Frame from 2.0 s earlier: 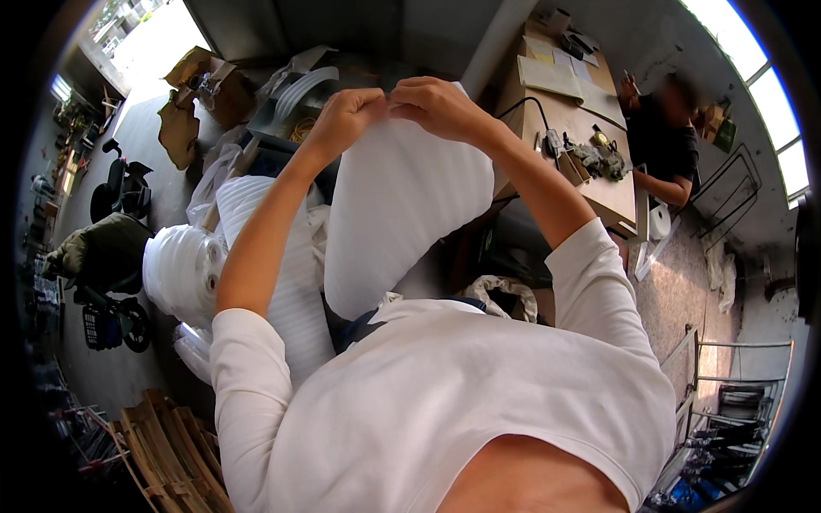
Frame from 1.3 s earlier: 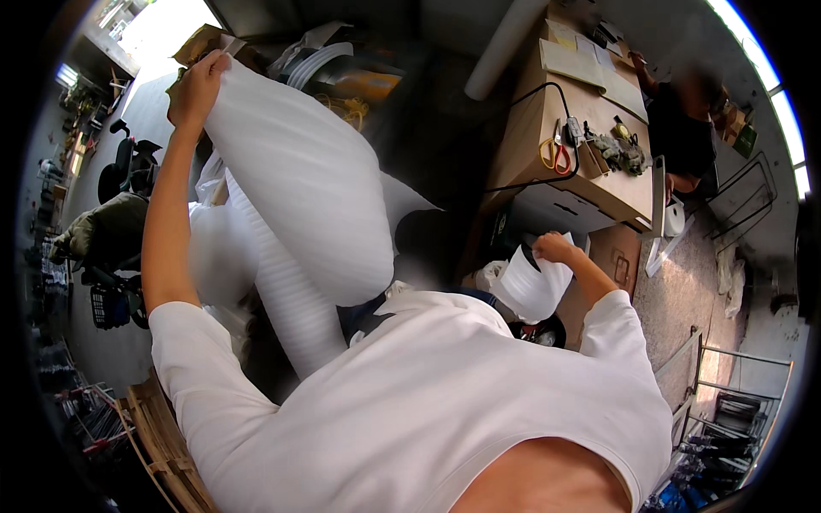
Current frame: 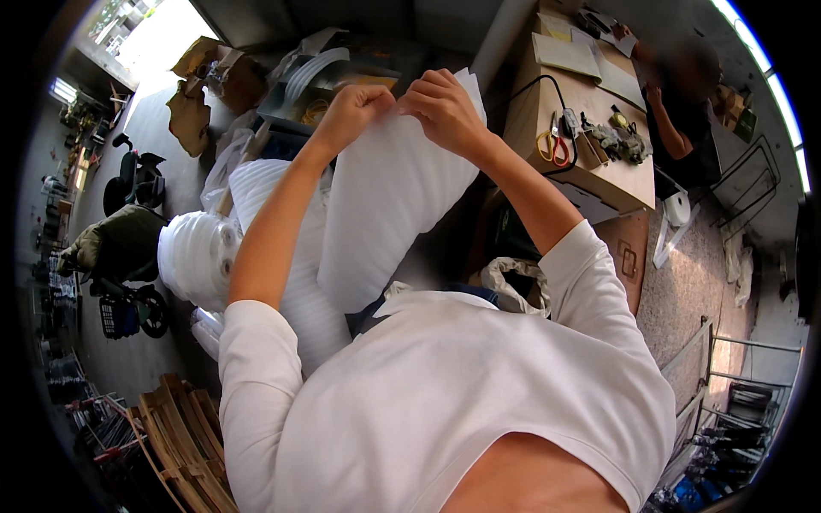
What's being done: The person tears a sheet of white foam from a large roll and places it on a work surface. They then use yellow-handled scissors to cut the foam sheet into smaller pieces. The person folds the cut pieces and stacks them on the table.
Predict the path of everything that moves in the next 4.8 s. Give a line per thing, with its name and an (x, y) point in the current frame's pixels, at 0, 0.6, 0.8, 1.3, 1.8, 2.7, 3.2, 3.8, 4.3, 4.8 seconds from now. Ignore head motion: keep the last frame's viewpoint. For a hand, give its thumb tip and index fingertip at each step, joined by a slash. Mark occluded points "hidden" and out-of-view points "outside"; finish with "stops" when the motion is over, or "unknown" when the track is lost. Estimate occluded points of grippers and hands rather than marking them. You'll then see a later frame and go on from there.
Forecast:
large white foam sheet: (378, 199) (316, 176) (327, 193) (397, 173) (392, 193) (328, 172) (300, 175) (377, 185) (364, 180) (278, 198)
bunch of white foam pieces: (462, 135) (534, 297) (510, 224) (455, 203) (473, 147) (525, 248) (545, 242) (454, 188) (452, 138) (507, 236)
left hand: (391, 98)/(387, 110) (247, 56)/(249, 61) (366, 82)/(367, 81) (381, 129)/(383, 132) (404, 114)/(403, 118) (262, 45)/(258, 45) (263, 64)/(259, 63) (356, 121)/(355, 124) (372, 97)/(367, 108) (146, 112)/(147, 117)
right hand: (408, 112)/(407, 108) (541, 276)/(539, 272) (466, 175)/(463, 171) (466, 103)/(461, 101) (422, 113)/(420, 108) (518, 221)/(517, 218) (516, 199)/(514, 198) (432, 105)/(429, 97) (391, 111)/(387, 107) (540, 286)/(539, 283)

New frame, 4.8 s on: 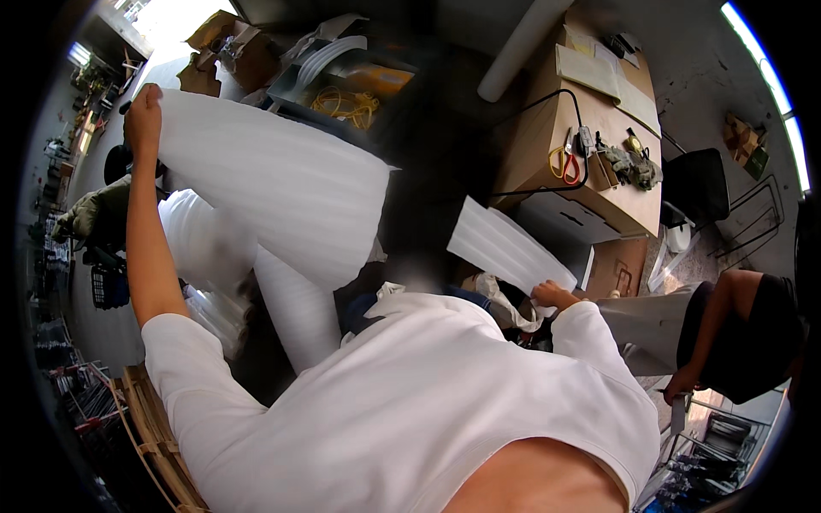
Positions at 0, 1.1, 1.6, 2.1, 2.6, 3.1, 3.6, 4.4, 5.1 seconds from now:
large white foam sheet: (282, 186) (380, 185) (358, 186) (286, 182) (370, 200) (350, 213) (318, 184) (330, 210) (318, 232)
bunch of white foam pieces: (508, 248) (479, 171) (444, 157) (546, 289) (454, 215) (447, 169) (460, 188) (404, 207) (412, 152)
left hand: (154, 85)/(155, 90) (391, 116)/(389, 115) (315, 71)/(319, 83) (242, 79)/(241, 86) (387, 135)/(384, 130) (382, 136)/(382, 133) (215, 86)/(219, 88) (365, 128)/(363, 127) (337, 151)/(339, 151)
right hand: (535, 301)/(534, 298) (440, 116)/(436, 113) (427, 177)/(419, 171) (524, 247)/(528, 241) (442, 143)/(440, 132) (404, 141)/(394, 118) (480, 252)/(477, 251) (420, 133)/(410, 126) (365, 160)/(348, 153)

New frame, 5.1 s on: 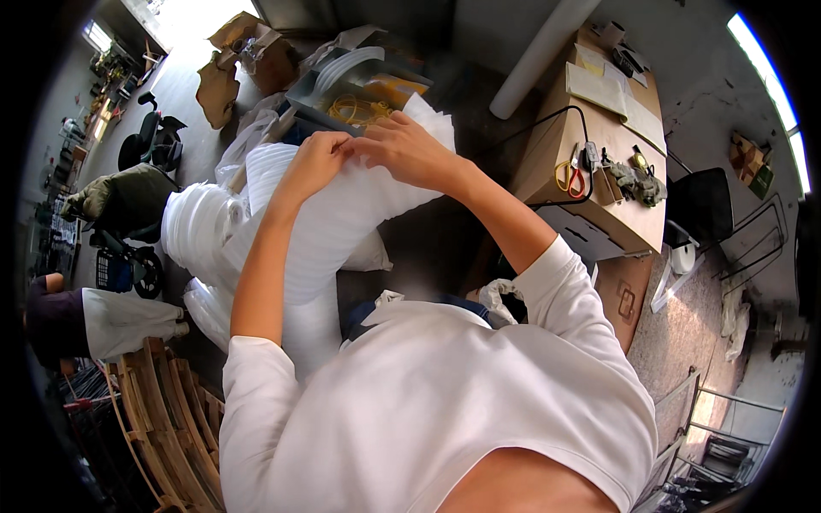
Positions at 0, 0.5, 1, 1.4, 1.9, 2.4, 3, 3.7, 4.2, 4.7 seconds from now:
large white foam sheet: (327, 224) (302, 215) (285, 205) (368, 201) (343, 185) (324, 203) (253, 204) (350, 151) (334, 182) (267, 275)
bunch of white foam pieces: (421, 154) (421, 178) (512, 249) (421, 216) (435, 178) (413, 183) (511, 264) (405, 215) (424, 177) (432, 179)
left hand: (350, 150)/(352, 150) (255, 92)/(256, 97) (275, 95)/(274, 96) (401, 132)/(398, 129) (370, 143)/(368, 139) (356, 115)/(352, 122) (207, 91)/(205, 100) (342, 134)/(340, 129) (365, 122)/(361, 128) (180, 284)/(180, 283)
right hand: (376, 159)/(360, 151) (432, 229)/(430, 226) (498, 217)/(495, 205) (408, 164)/(405, 157) (417, 141)/(410, 137) (399, 163)/(393, 157) (511, 251)/(509, 247) (418, 150)/(415, 138) (380, 133)/(376, 118) (508, 192)/(510, 184)

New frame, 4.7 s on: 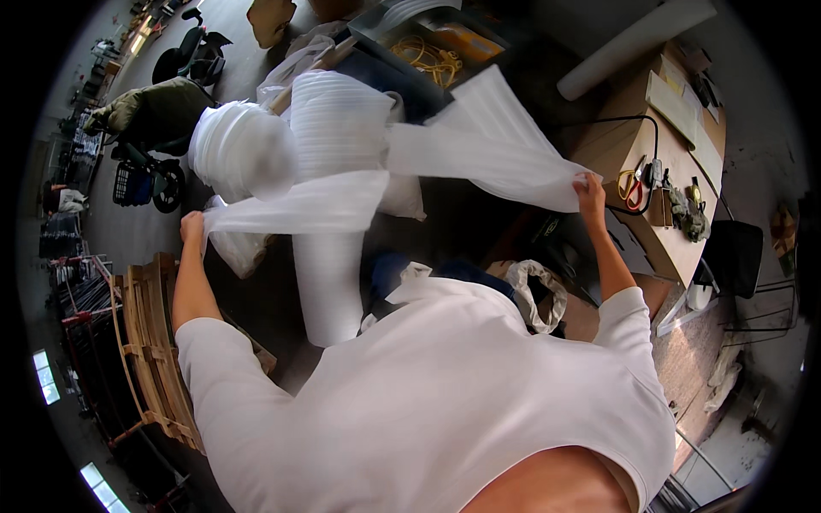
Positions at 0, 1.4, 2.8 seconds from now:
bunch of white foam pieces: (500, 147) (204, 170) (213, 139)
left hand: (206, 203)/(206, 202) (193, 173)/(193, 170) (258, 218)/(262, 214)
right hand: (574, 185)/(579, 178) (191, 151)/(195, 128) (228, 134)/(233, 139)

